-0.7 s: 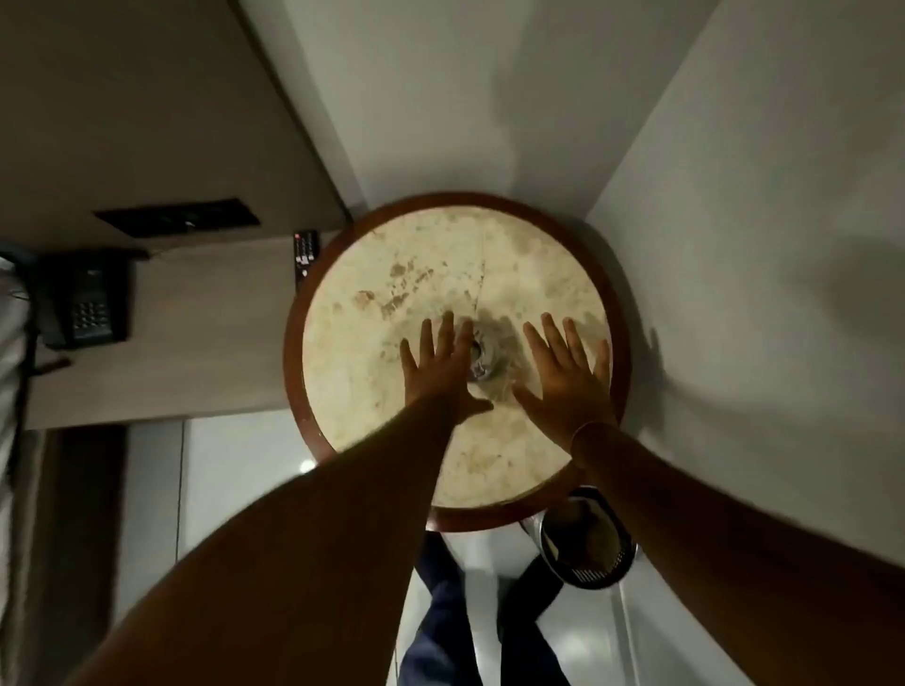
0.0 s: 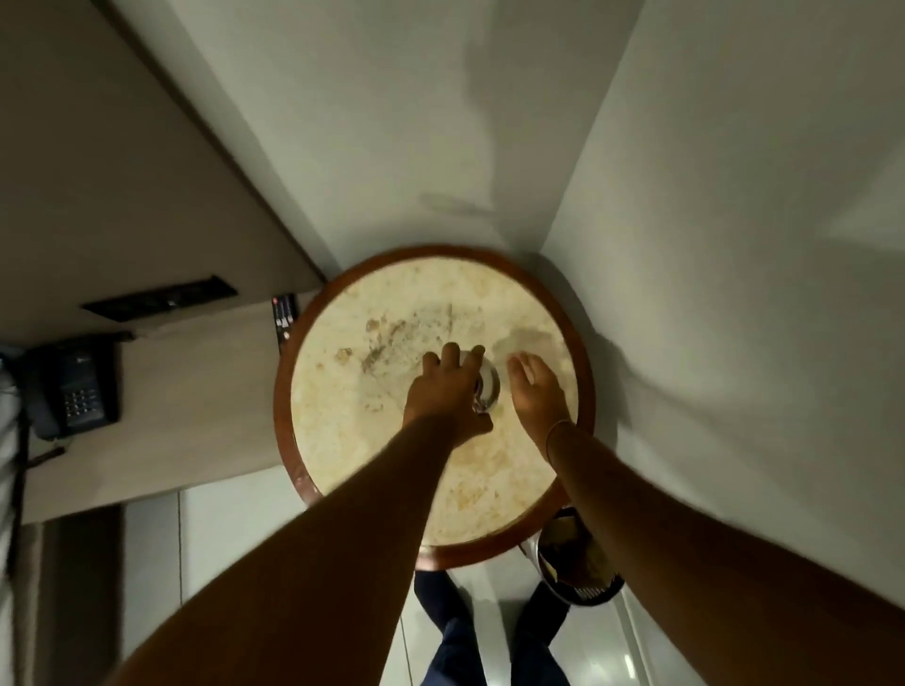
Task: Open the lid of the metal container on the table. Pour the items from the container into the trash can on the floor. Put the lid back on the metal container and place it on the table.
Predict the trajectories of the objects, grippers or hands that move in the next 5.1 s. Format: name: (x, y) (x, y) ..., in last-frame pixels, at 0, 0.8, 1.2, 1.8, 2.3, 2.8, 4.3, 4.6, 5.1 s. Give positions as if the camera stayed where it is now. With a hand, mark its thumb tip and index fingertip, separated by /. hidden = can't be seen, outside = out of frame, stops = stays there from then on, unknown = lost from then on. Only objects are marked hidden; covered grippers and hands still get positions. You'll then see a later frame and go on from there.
round metal container base: (478, 385) (558, 184) (604, 299) (630, 562) (607, 564) (603, 565) (607, 539) (610, 500) (508, 414)
ring-shaped metal lid: (472, 382) (532, 152) (416, 271) (484, 450) (462, 445) (455, 456) (463, 475) (480, 484) (500, 415)
small white scraps: hidden hidden (605, 297) (632, 563) hidden hidden hidden hidden hidden
left hand: (488, 425)/(475, 346) (574, 241)/(546, 10) (487, 315)/(389, 188) (513, 485)/(482, 411) (489, 472)/(459, 406) (481, 481)/(452, 418) (491, 500)/(456, 438) (515, 509)/(472, 440) (523, 443)/(482, 371)
right hand: (509, 356)/(511, 357) (563, 136)/(484, 152) (650, 254)/(577, 270) (647, 532)/(613, 540) (583, 557)/(615, 545) (578, 560)/(610, 544) (598, 519)/(603, 511) (647, 492)/(604, 480) (521, 389)/(483, 396)

